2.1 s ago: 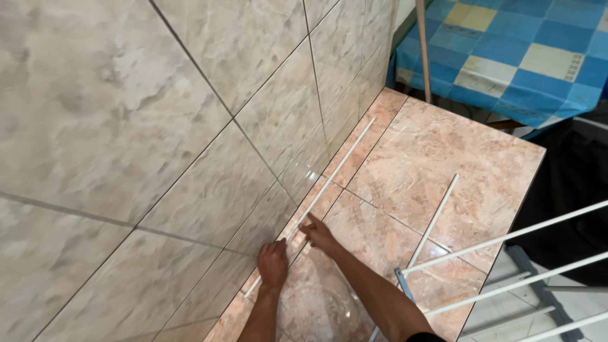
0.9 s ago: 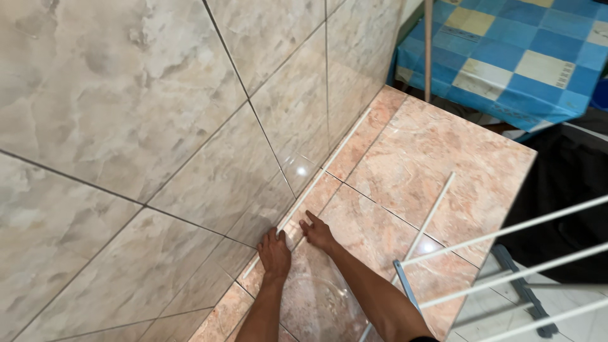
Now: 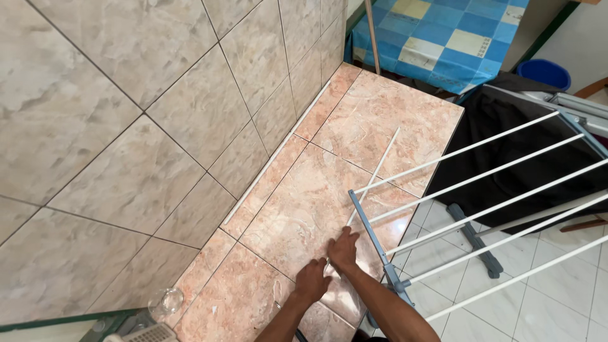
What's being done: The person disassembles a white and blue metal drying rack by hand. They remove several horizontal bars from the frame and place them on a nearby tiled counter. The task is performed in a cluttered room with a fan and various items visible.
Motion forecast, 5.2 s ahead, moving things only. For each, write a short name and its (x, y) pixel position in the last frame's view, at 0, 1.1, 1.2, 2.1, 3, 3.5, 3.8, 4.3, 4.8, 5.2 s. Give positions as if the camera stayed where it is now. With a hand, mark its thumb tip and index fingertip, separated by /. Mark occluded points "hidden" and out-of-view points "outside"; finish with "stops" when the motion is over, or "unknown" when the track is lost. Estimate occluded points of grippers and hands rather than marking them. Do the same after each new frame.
white metal rod: (361, 200) (307, 164) (303, 157) (284, 153) (280, 141) stops
left hand: (328, 279)/(324, 266) (270, 227)/(271, 217) (268, 219)/(269, 209) (255, 195)/(255, 188) (260, 206)/(260, 192) (300, 261)/(295, 246) (321, 285)/(313, 269) (362, 308)/(359, 292) (421, 335)/(406, 317) outside/(428, 324)
right hand: (332, 240)/(345, 229) (285, 202)/(290, 196) (282, 196)/(287, 190) (270, 177)/(283, 162) (274, 199)/(279, 192) (297, 242)/(297, 236) (323, 263)/(320, 257) (386, 275)/(380, 266) (491, 313)/(482, 306) (508, 327)/(498, 320)

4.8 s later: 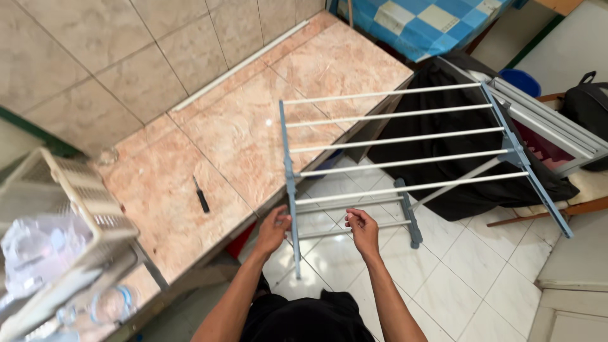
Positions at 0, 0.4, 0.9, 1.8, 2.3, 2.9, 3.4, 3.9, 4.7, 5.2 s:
white and blue drying rack: (404, 162) (409, 163) (403, 161) (405, 141) (401, 135) (412, 156) (405, 163) (395, 171) (371, 173) (373, 174)
left hand: (289, 220)/(286, 210) (308, 228)/(299, 215) (296, 217)/(284, 203) (294, 204)/(286, 191) (297, 205)/(289, 193) (303, 205)/(290, 191) (351, 210)/(355, 189) (409, 211)/(407, 200) (498, 186)/(495, 178) (500, 177)/(489, 183)
right hand: (349, 215)/(347, 212) (357, 226)/(354, 222) (304, 205)/(303, 197) (300, 195)/(297, 196) (302, 200)/(298, 197) (307, 195)/(308, 191) (356, 205)/(350, 198) (414, 206)/(418, 197) (545, 184)/(548, 177) (544, 180)/(544, 173)

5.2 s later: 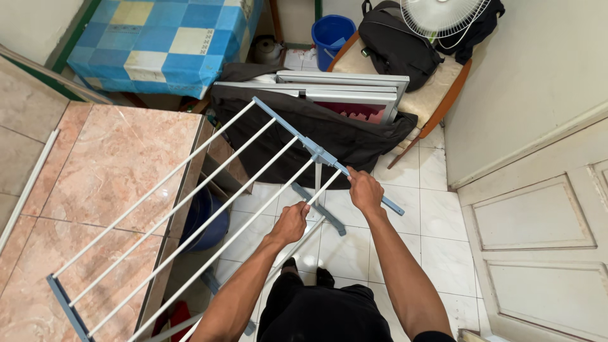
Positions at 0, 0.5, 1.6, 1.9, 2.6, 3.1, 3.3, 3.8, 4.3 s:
white and blue drying rack: (223, 247) (215, 256) (215, 248) (215, 247) (207, 252) (211, 250) stops
left hand: (309, 205)/(307, 213) (315, 208)/(308, 213) (313, 196)/(312, 204) (315, 192)/(314, 203) (312, 185)/(315, 201) (317, 185)/(316, 198) (315, 182)/(318, 199) (318, 185)/(321, 194) (322, 191)/(316, 196)

